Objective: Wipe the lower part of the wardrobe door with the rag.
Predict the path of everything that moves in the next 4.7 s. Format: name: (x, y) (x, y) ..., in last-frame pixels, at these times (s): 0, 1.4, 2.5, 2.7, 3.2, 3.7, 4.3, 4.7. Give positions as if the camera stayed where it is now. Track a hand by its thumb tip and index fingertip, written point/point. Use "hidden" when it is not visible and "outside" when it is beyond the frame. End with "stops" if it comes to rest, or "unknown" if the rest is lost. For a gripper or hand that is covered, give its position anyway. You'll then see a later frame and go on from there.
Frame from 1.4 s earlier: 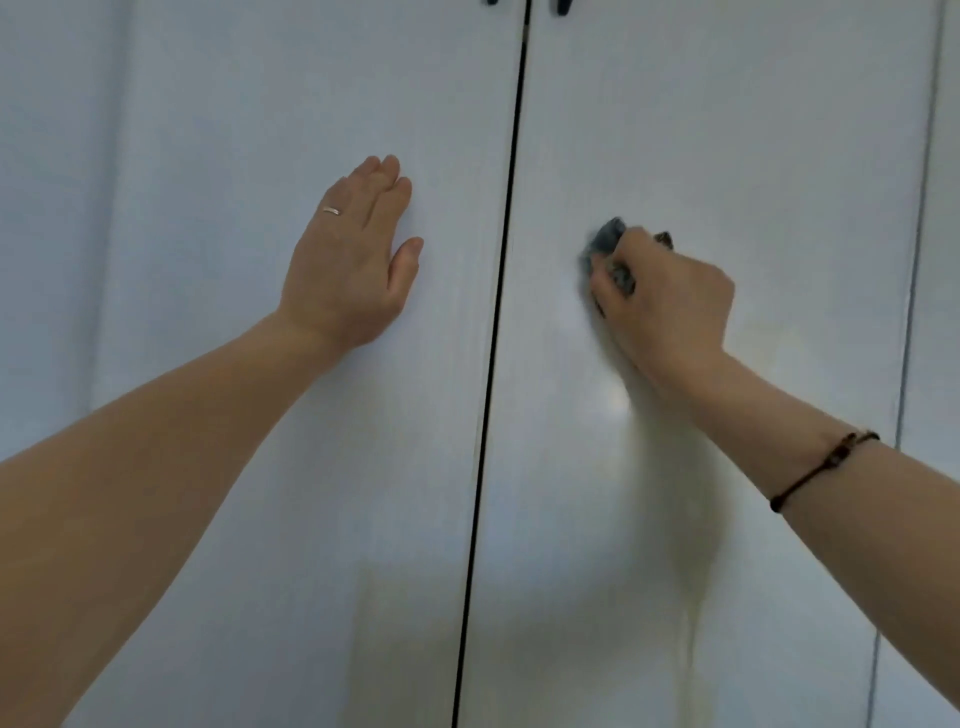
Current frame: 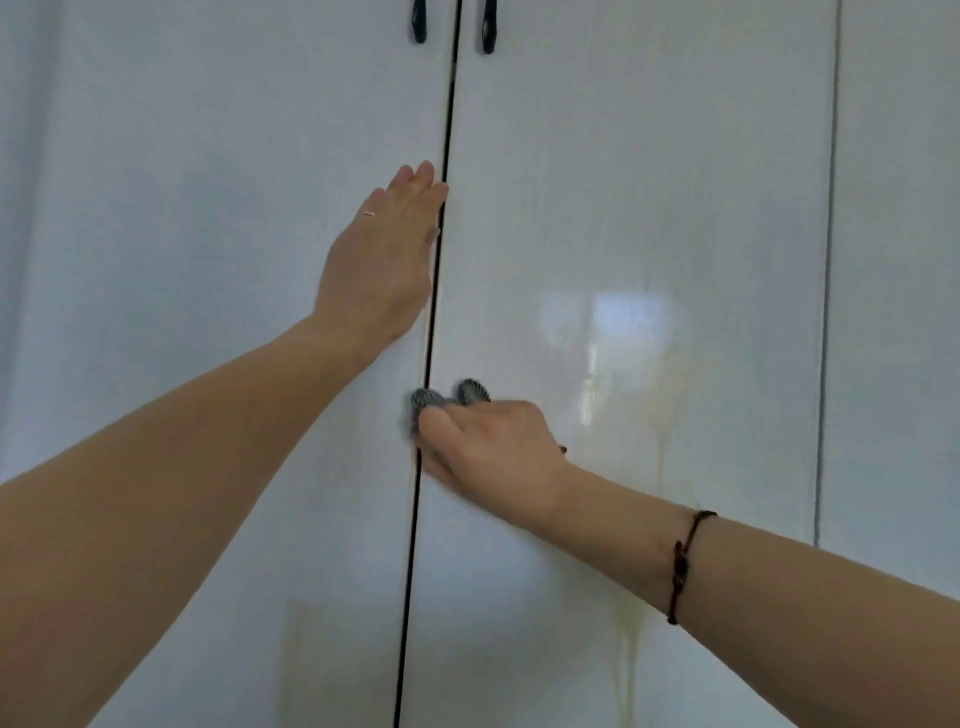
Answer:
gray-green cleaning rag: (450, 404) (770, 229) (816, 364) (742, 575) (801, 379) (570, 228) (394, 621) (368, 366)
left hand: (417, 227)/(431, 184) (473, 255)/(446, 201) (471, 277)/(445, 228) (470, 290)/(445, 237) (407, 471)/(432, 408) (326, 452)/(379, 431) (289, 577)/(326, 520) (163, 703)/(224, 583)
right hand: (444, 415)/(453, 416) (776, 219)/(783, 231) (804, 361)/(807, 393) (725, 562)/(743, 602) (789, 365)/(799, 389) (561, 226)/(569, 246) (370, 657)/(390, 670) (336, 378)/(370, 373)

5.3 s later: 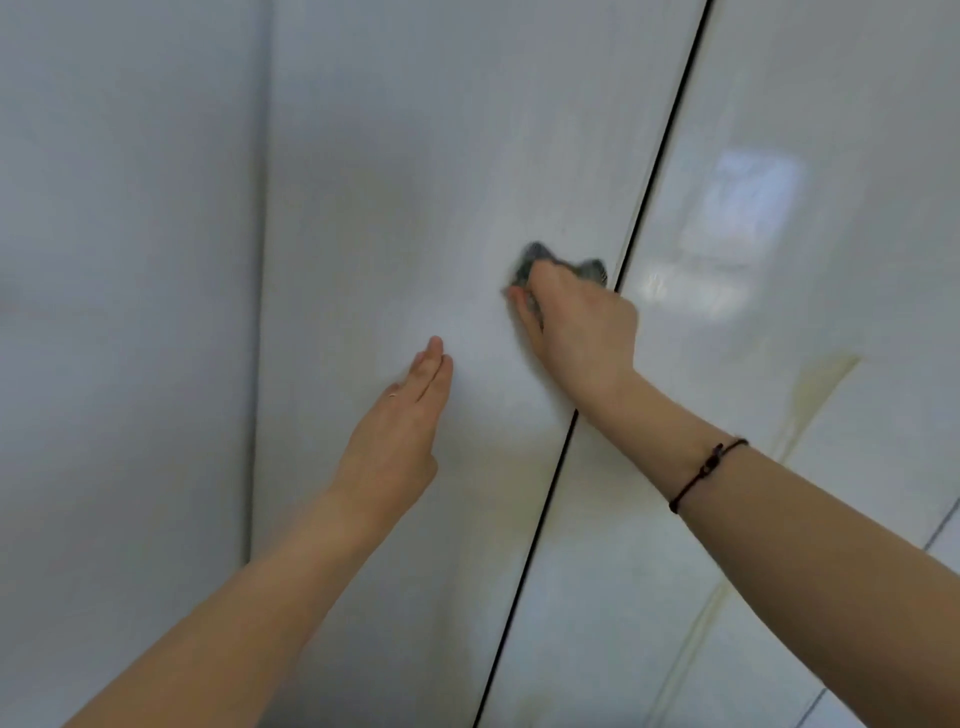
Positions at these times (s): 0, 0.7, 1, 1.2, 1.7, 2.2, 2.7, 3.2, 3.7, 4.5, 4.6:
gray-green cleaning rag: (547, 270) (611, 484) (847, 277) (669, 478) (728, 493) (733, 505) (942, 495) outside outside (842, 469) (770, 570)
left hand: (395, 442)/(443, 356) (534, 402)/(564, 335) (593, 410)/(610, 321) (595, 409)/(605, 319) (592, 416)/(608, 326) (583, 415)/(606, 329) (591, 426)/(605, 336) (600, 414)/(604, 333) (612, 416)/(612, 331) (600, 414)/(613, 328) (596, 416)/(613, 329)
right hand: (520, 281)/(544, 294) (622, 445)/(626, 457) (906, 218)/(913, 246) (666, 444)/(687, 451) (726, 458)/(739, 452) (737, 455)/(755, 472) outside outside outside (839, 431)/(852, 464) (730, 551)/(761, 577)

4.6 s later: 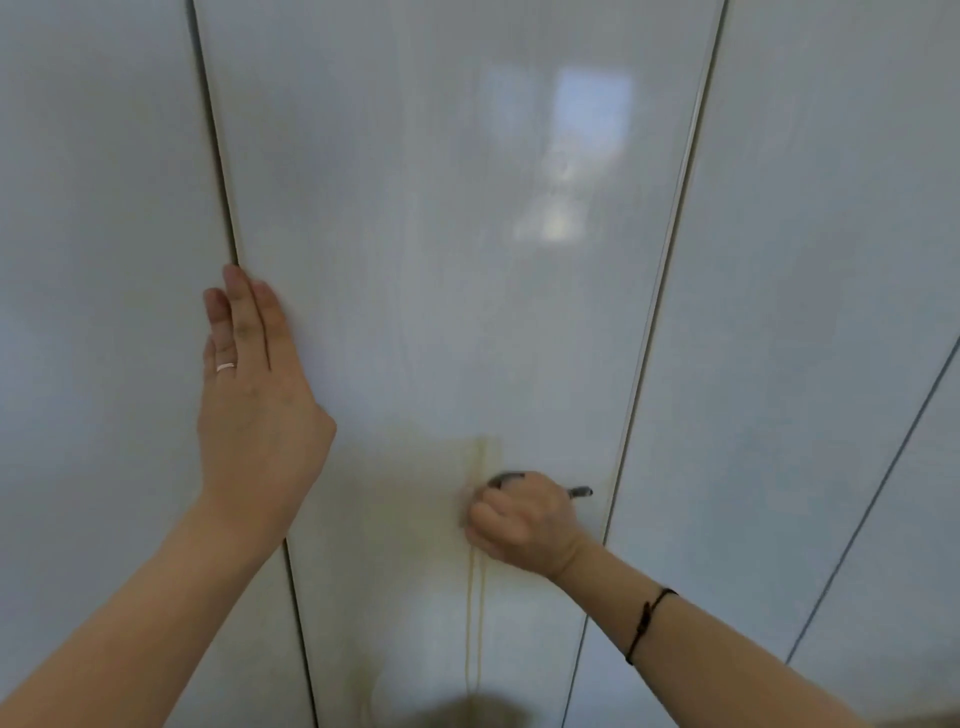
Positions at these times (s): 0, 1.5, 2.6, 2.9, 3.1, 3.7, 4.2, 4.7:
gray-green cleaning rag: (510, 488) (576, 320) (413, 327) (385, 445) (357, 295) (338, 415) (350, 397) (213, 560)
left hand: (272, 391)/(249, 287) (265, 393)/(245, 294) (224, 429)/(242, 305) (213, 469)/(244, 368) (223, 478)/(251, 370) (256, 526)/(239, 462) (185, 567)/(177, 520) (135, 584)/(131, 535)
right hand: (478, 481)/(500, 498) (566, 284)/(573, 318) (397, 285)/(410, 314) (357, 457)/(384, 477) (353, 257)/(367, 288) (316, 376)/(356, 377) (351, 355)/(368, 340) (198, 542)/(197, 544)

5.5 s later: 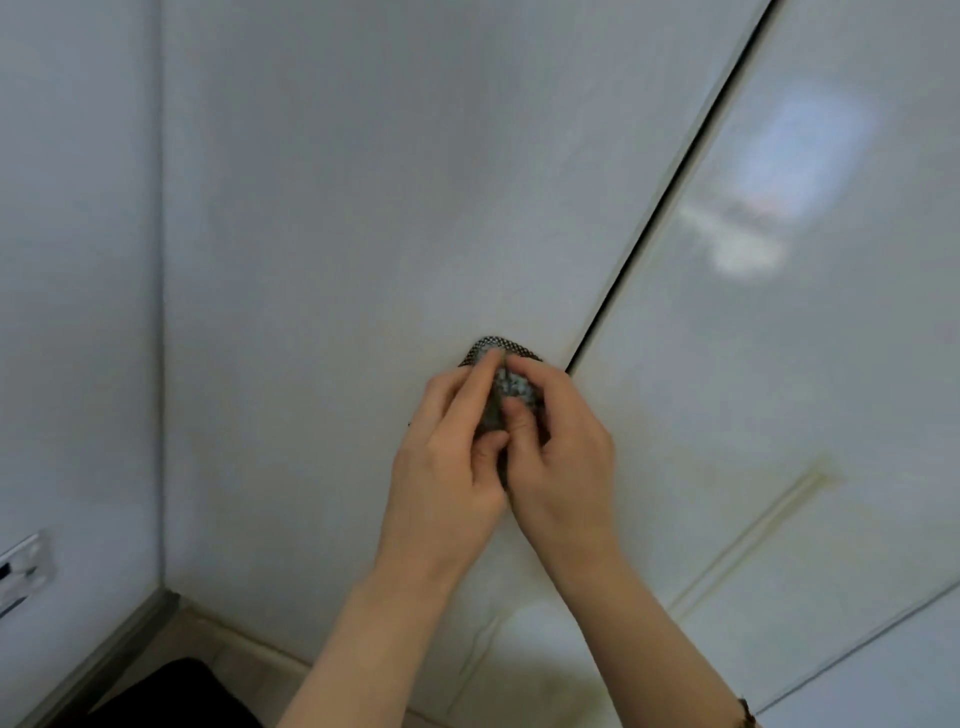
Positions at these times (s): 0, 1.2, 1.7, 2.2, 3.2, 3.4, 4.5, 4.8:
gray-green cleaning rag: (506, 383) (484, 434) (441, 389) (490, 424) (586, 373) (427, 371) (653, 426) (550, 544)
left hand: (483, 431)/(493, 349) (454, 448)/(481, 413) (419, 414)/(434, 369) (466, 452)/(485, 407) (548, 381)/(581, 353) (409, 393)/(410, 368) (610, 423)/(645, 405) (512, 551)/(541, 541)
right hand: (515, 398)/(506, 361) (737, 486)/(791, 419) (749, 280)/(805, 171) (743, 277)/(797, 161) (750, 280)/(803, 163) (748, 277)/(802, 162) (748, 282)/(798, 167) (811, 284)/(835, 181)

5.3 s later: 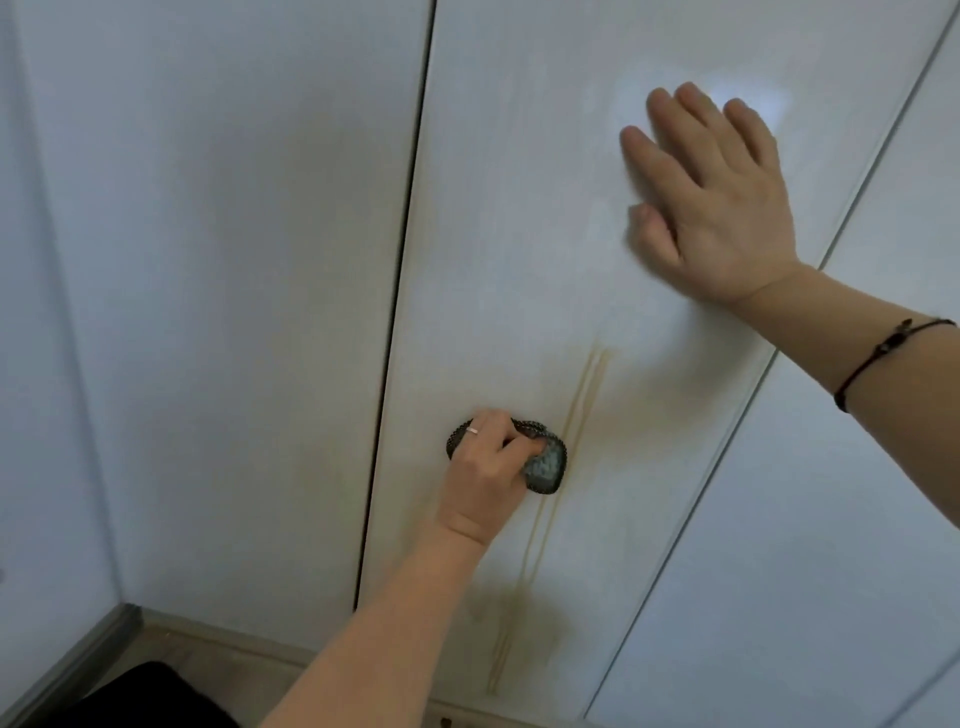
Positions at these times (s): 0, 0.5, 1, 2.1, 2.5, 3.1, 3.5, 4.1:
gray-green cleaning rag: (525, 455) (521, 461) (557, 544) (605, 532) (661, 517) (720, 433) (763, 217) (606, 215)
left hand: (508, 420)/(519, 438) (495, 464)/(513, 456) (550, 525)/(559, 531) (587, 526)/(599, 521) (642, 498)/(650, 494) (717, 423)/(705, 431) (731, 238)/(776, 182) (426, 379)/(440, 320)
right hand: (650, 193)/(645, 118) (649, 195)/(650, 120) (649, 197)/(656, 128) (664, 193)/(662, 132) (748, 183)/(704, 150) (778, 401)/(758, 405) (755, 243)/(771, 204) (614, 235)/(589, 211)

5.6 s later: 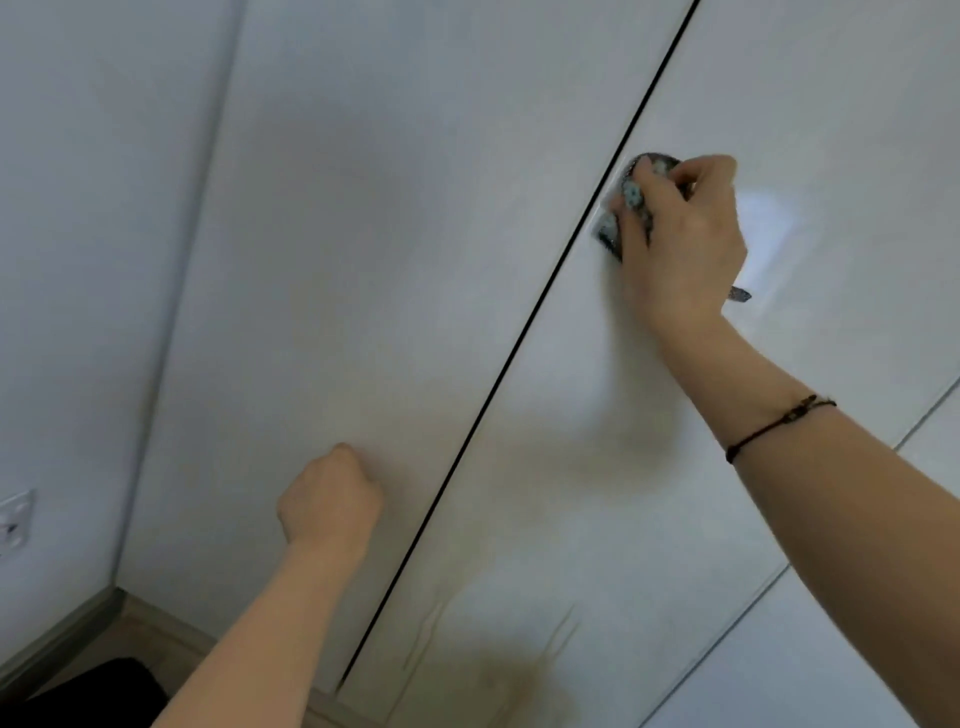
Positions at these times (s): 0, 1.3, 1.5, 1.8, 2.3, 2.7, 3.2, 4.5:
gray-green cleaning rag: (642, 204) (369, 535) (399, 452) (311, 600) (316, 599) (335, 649) (329, 672) (468, 486)
left hand: (347, 481)/(345, 477) (260, 566)/(254, 561) (260, 560)/(255, 556) (246, 570)/(239, 564) (247, 596)/(250, 550) (258, 617)/(253, 550) (254, 641)/(253, 540) (281, 625)/(247, 542)
right hand: (630, 192)/(647, 169) (379, 517)/(376, 495) (419, 447)/(406, 430) (317, 590)/(316, 570) (325, 587)/(308, 563) (339, 654)/(321, 632) (329, 680)/(318, 663) (490, 489)/(477, 468)

